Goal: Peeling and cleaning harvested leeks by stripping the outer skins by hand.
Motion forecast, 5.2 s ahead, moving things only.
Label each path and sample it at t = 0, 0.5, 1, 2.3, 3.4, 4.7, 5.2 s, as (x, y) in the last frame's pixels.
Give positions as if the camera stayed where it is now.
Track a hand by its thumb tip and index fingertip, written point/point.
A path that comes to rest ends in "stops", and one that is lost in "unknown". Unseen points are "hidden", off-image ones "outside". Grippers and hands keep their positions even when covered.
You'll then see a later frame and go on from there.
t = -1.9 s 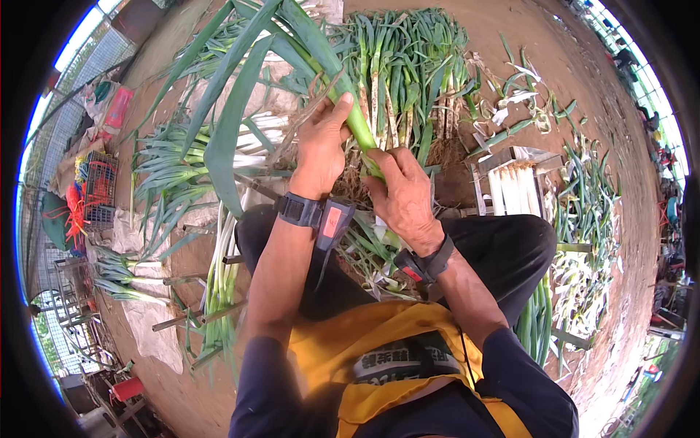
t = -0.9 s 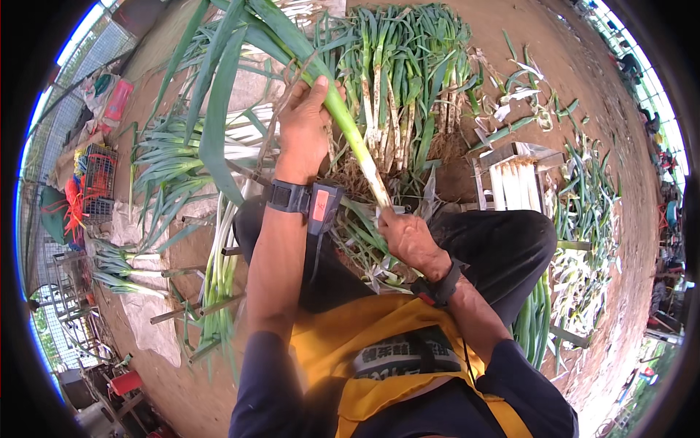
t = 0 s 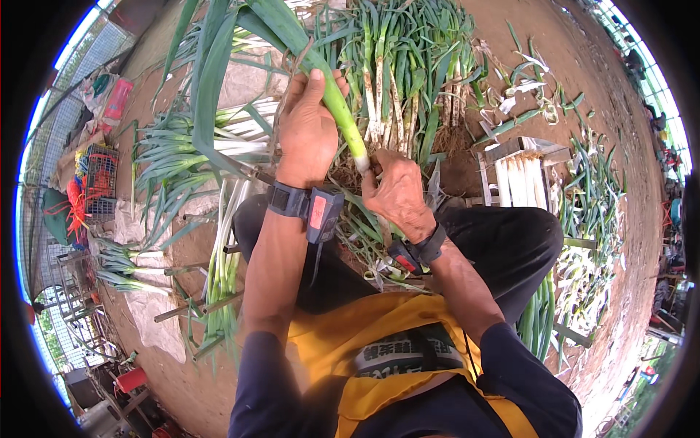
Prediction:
large leek with long leaves: (346, 123) (349, 129) (346, 132) (329, 129) (289, 129) (337, 137) (337, 140)
left hand: (313, 72)/(322, 70) (307, 70)/(321, 68) (304, 76)/(322, 71) (261, 76)/(289, 64) (214, 75)/(262, 58) (274, 67)/(322, 70) (279, 69)/(328, 73)
right hand: (373, 173)/(376, 166) (383, 173)/(380, 163) (381, 171)/(377, 167) (389, 183)/(385, 192) (370, 183)/(370, 173) (383, 195)/(383, 190) (379, 187)/(378, 188)

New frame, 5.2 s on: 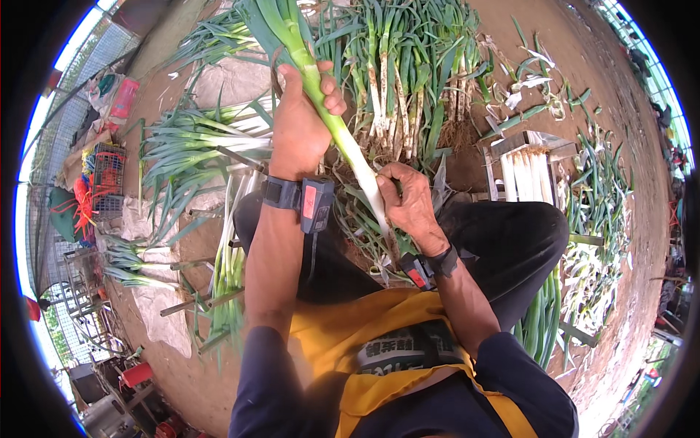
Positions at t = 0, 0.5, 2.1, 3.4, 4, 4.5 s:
large leek with long leaves: (340, 134) (340, 135) (255, 138) (274, 5) hidden hidden
left hand: (282, 64)/(330, 67) (277, 63)/(328, 59) (162, 100)/(203, 76) (255, 60)/(268, 46) (233, 82)/(257, 83) (197, 107)/(226, 95)
right hand: (383, 180)/(382, 181) (378, 170)/(374, 179) (620, 109)/(642, 102) (367, 60)/(374, 55) (350, 188)/(355, 181) (320, 160)/(338, 124)

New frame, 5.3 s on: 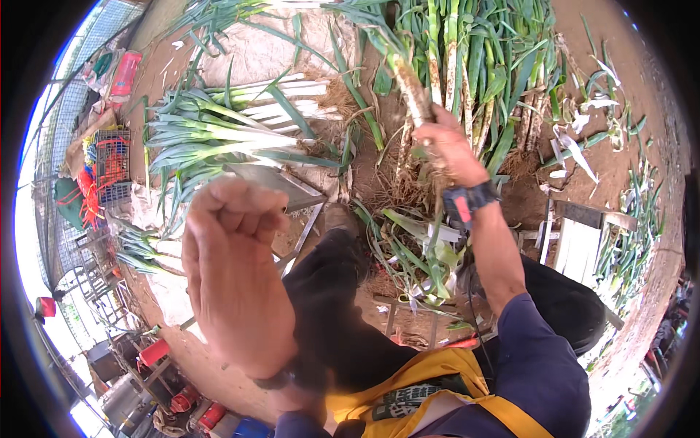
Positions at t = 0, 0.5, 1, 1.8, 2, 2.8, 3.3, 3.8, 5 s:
small bunch of muddy unpeeled leeks: (405, 71) (500, 93) (489, 104) stops
loose green leek leaf with scraps: (306, 160) (306, 160) (306, 160) (351, 203) (332, 160) (293, 150) (355, 144) hidden hidden
left hand: (192, 217)/(243, 176) (300, 194)/(334, 173) (488, 309)/(469, 291) (454, 270)/(438, 249) (449, 287)/(439, 247) (412, 252)/(398, 212) (437, 248)/(418, 212) (444, 256)/(430, 226) (430, 236)/(410, 207)
right hand: (424, 132)/(426, 107) (497, 195)/(519, 161) (364, 179)/(359, 145) (393, 233)/(392, 229) (373, 190)/(374, 180) (337, 160)/(338, 154) (422, 160)/(421, 151) unknown

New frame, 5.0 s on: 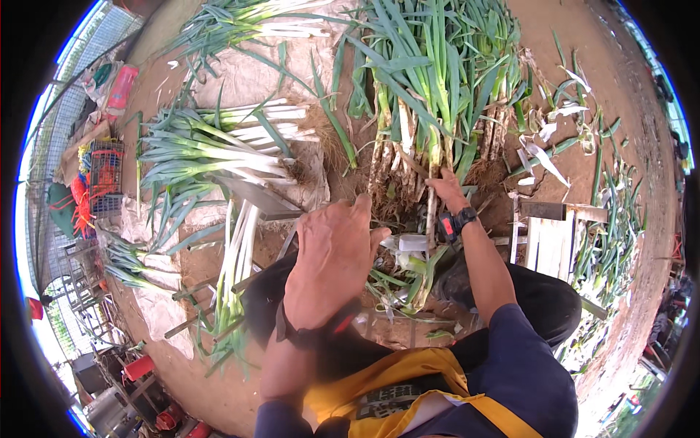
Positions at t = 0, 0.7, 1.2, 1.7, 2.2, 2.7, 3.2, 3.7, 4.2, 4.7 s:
thick leek with green top: (448, 142) (366, 187) (391, 199) (397, 189) (394, 191) (327, 190) (289, 208) (339, 224) (378, 224) (396, 221)
left hand: (371, 232)/(352, 210) (372, 176)/(351, 181) (342, 151)/(362, 148) (383, 159)/(384, 147) (367, 153)/(371, 143) (277, 134)/(288, 134) (239, 145)/(250, 140) (313, 155)/(314, 162) (373, 163)/(370, 164) (392, 172)/(399, 164)
right hand: (419, 182)/(428, 178) (402, 243)/(398, 215) (413, 286)/(410, 264) (397, 235)/(409, 200) (440, 205)/(429, 199) (385, 283)/(381, 274) (421, 282)/(422, 279) (378, 265)/(367, 248) (382, 273)/(388, 248) (394, 240)/(398, 201)

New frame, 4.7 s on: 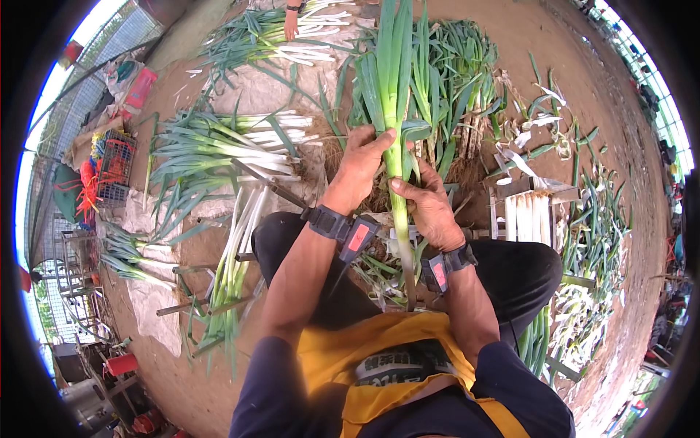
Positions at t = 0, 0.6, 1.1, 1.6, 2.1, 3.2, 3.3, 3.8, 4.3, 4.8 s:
thick leek with green top: (395, 170) (392, 185) (386, 189) (359, 156) (340, 155) (371, 175) (373, 174) (370, 180) (341, 162) (332, 164)
wilted outer leek leaf and skin: hidden hidden (405, 189) (524, 217) hidden hidden hidden hidden hidden hidden
pale curled leek sheath: hidden hidden hidden hidden hidden hidden hidden (364, 219) (427, 200) (401, 209)
left hand: (393, 130)/(398, 130) (398, 134)/(398, 133) (392, 128)/(393, 131) (328, 102)/(339, 107) (294, 90)/(320, 90) (343, 100)/(377, 110) (345, 101)/(379, 110) (330, 102)/(371, 119) (277, 92)/(321, 99) (268, 90)/(306, 96)
right hand: (393, 180)/(397, 156) (385, 189)/(389, 163) (389, 215)/(392, 198) (540, 223)/(549, 211) (599, 248)/(597, 246) (399, 231)/(389, 222) (403, 230)/(389, 221) (374, 230)/(367, 237) (417, 215)/(416, 210) (383, 250)/(394, 236)

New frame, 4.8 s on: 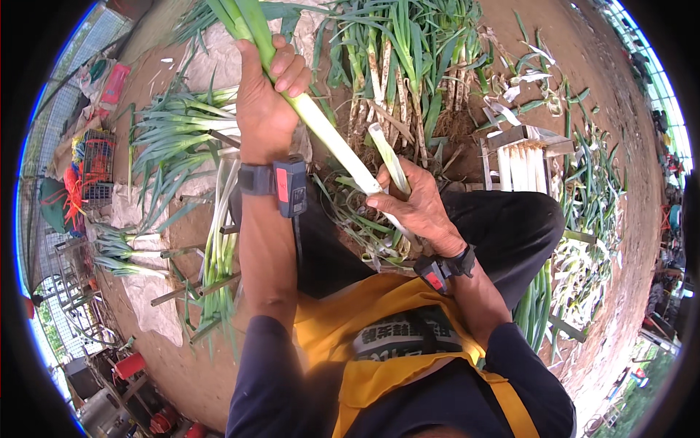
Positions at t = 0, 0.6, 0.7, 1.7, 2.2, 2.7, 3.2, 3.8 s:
thick leek with green top: (308, 112) (302, 113) (310, 110) (297, 106) (285, 106) (288, 101) (288, 99) (300, 103)
pale curled leek sheath: (388, 157) (465, 173) (480, 186) hidden hidden hidden hidden hidden
left hand: (235, 44)/(275, 44) (205, 57)/(235, 54) (200, 62)/(227, 59) (200, 69)/(224, 66) (202, 71)/(223, 70) (202, 69)/(226, 67) (204, 67)/(229, 66) (215, 69)/(235, 69)
right hand: (372, 202)/(382, 186) (464, 194)/(462, 191) (484, 197)/(481, 189) (435, 190)/(438, 168) (429, 179)/(435, 173) (440, 175)/(446, 157) (433, 166)/(439, 153) (438, 200)/(437, 195)

